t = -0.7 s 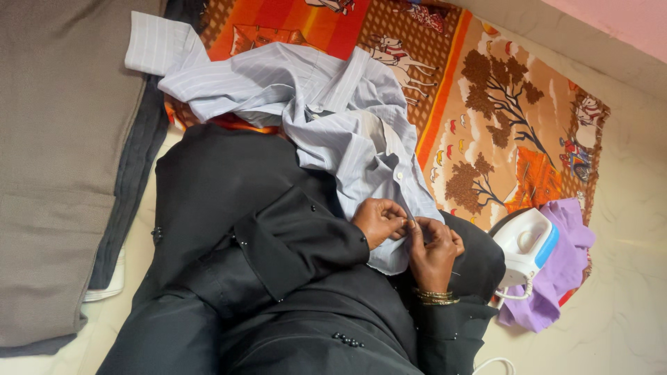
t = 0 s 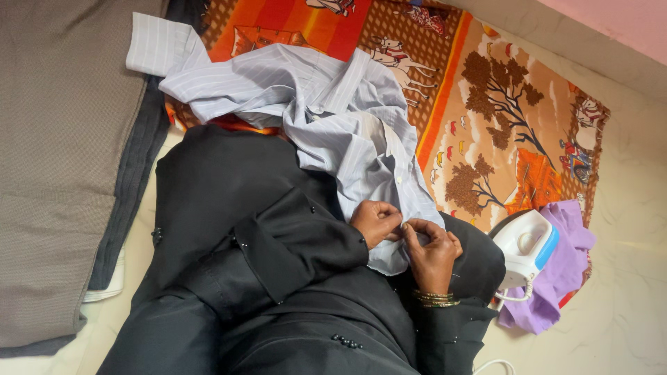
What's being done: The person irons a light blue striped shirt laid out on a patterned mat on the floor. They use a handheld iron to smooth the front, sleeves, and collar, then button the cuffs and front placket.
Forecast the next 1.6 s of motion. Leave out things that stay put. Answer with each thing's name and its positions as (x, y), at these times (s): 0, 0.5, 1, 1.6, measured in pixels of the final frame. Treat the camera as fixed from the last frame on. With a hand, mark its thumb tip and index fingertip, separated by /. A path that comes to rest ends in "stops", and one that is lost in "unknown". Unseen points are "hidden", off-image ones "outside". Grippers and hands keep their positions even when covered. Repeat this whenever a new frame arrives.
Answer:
left hand: (401, 219)/(401, 220) (401, 216)/(400, 210) (386, 164)/(385, 157) (377, 182)/(360, 160)
right hand: (406, 226)/(409, 226) (406, 224)/(408, 223) (413, 225)/(421, 219) (414, 206)/(424, 177)

